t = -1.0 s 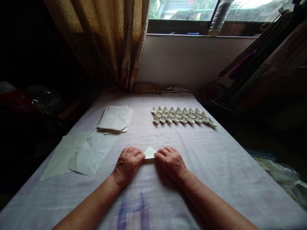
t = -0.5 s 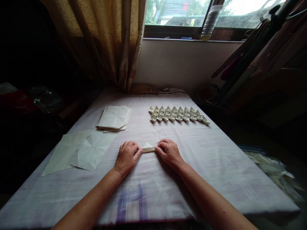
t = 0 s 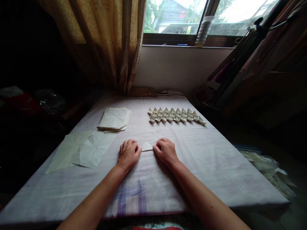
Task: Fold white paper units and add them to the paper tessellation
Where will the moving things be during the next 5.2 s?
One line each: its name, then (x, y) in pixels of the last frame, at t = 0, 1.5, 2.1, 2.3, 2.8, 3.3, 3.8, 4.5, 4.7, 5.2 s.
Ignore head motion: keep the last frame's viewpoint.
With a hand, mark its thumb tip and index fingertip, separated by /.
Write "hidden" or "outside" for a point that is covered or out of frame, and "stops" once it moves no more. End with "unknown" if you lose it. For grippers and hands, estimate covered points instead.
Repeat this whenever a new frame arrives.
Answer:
left hand: (139, 149)/(138, 151) (140, 149)/(142, 150) (139, 149)/(137, 151) (137, 150)/(135, 152) (137, 150)/(136, 150) (137, 149)/(137, 147) (140, 152)/(141, 149) (141, 151)/(144, 148) (143, 150)/(145, 152) (145, 155)/(147, 155)
right hand: (155, 146)/(156, 150) (156, 147)/(157, 148) (155, 147)/(157, 149) (156, 147)/(157, 148) (158, 147)/(157, 147) (153, 150)/(153, 146) (154, 150)/(154, 148) (154, 149)/(152, 151) (152, 150)/(151, 152) (150, 153)/(149, 154)

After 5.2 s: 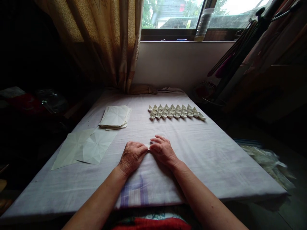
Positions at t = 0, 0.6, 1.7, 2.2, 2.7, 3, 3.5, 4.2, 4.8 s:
small folded white paper unit: (148, 147) (148, 147) (148, 147) (148, 147) (142, 149) (142, 148) (145, 146) stops
left hand: (146, 151)/(148, 151) (146, 155)/(149, 152) (145, 156)/(150, 152) (144, 156)/(149, 152) (133, 153)/(137, 148) (136, 151)/(139, 149) (139, 152)/(143, 151) (140, 151)/(141, 153) (140, 151)/(140, 152)
right hand: (150, 149)/(150, 150) (152, 149)/(150, 146) (152, 148)/(151, 147) (152, 150)/(150, 151) (140, 159)/(149, 154) (145, 154)/(148, 152) (150, 152)/(148, 150) stops

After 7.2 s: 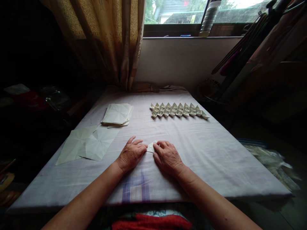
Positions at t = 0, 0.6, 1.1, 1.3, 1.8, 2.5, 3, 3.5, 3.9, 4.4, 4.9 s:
small folded white paper unit: (151, 148) (148, 148) (148, 145) (145, 140) (147, 127) stops
left hand: (144, 150)/(147, 152) (142, 152)/(144, 153) (143, 146)/(144, 149) (140, 142)/(141, 144) (144, 128)/(141, 131) (143, 126)/(140, 131) (144, 130)/(141, 132) (140, 124)/(140, 130) (143, 127)/(142, 130) (141, 130)/(142, 131) (140, 128)/(141, 129)
right hand: (155, 153)/(153, 146) (152, 152)/(154, 149) (150, 146)/(153, 146) (151, 142)/(152, 145) (152, 128)/(153, 131) (154, 128)/(152, 130) (155, 128)/(157, 129) (156, 127)/(158, 129) (155, 128)/(157, 130) (155, 127)/(154, 129) (154, 129)/(153, 130)

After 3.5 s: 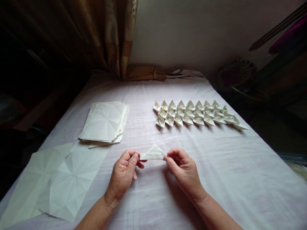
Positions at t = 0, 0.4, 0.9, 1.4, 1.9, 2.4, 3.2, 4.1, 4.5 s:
small folded white paper unit: (154, 153) (154, 153) (154, 152) (153, 157) (154, 158) (154, 163) stops
left hand: (140, 153)/(139, 157) (144, 158)/(142, 157) (141, 160)/(142, 159) (139, 158)/(141, 157) (138, 159)/(141, 158) (142, 160)/(142, 160) (144, 162)/(144, 163) (144, 160)/(142, 155) (145, 160)/(144, 161)
right hand: (165, 156)/(168, 158) (164, 158)/(167, 159) (165, 157)/(162, 157) (164, 161)/(161, 158) (164, 161)/(162, 156) (164, 163)/(158, 158) (166, 159)/(165, 164) (165, 158)/(165, 165) (165, 159)/(164, 162)

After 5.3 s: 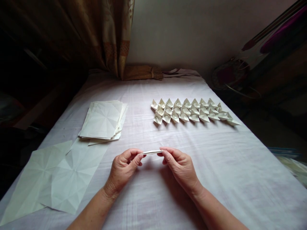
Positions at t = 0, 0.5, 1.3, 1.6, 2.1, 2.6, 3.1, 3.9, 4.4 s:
small folded white paper unit: (152, 152) (152, 150) (149, 151) (146, 154) (146, 152) (148, 153) (145, 154) (152, 163) (153, 162)
left hand: (142, 155)/(142, 155) (142, 156)/(143, 153) (143, 158)/(144, 150) (142, 156)/(142, 151) (140, 156)/(143, 148) (146, 160)/(148, 147) (150, 162)/(147, 146) (157, 174)/(156, 158) (156, 169)/(155, 157)
right hand: (163, 152)/(159, 150) (160, 155)/(157, 149) (160, 156)/(155, 150) (158, 159)/(149, 155) (155, 161)/(147, 155) (154, 161)/(146, 156) (156, 162)/(145, 157) (157, 156)/(155, 155) (158, 154)/(157, 157)

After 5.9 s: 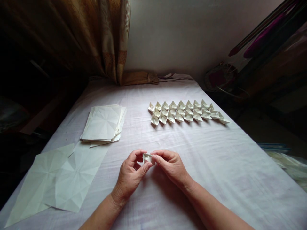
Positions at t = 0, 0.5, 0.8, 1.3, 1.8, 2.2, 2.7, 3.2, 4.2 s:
small folded white paper unit: (148, 158) (153, 155) (152, 156) (152, 156) (153, 154) (154, 154) (156, 158) (155, 157) (151, 157)
left hand: (151, 162)/(145, 155) (151, 166)/(145, 153) (149, 165)/(150, 161) (150, 163)/(148, 164) (150, 157)/(144, 160) (148, 162)/(149, 163) (148, 165)/(149, 166) (148, 162)/(146, 160) (145, 163)/(149, 156)
right hand: (152, 157)/(150, 157) (155, 152)/(155, 155) (156, 152)/(156, 156) (155, 150)/(156, 156) (153, 148)/(154, 149) (151, 158)/(149, 154) (154, 156)/(153, 157) (153, 155)/(153, 157) (151, 161)/(149, 160)

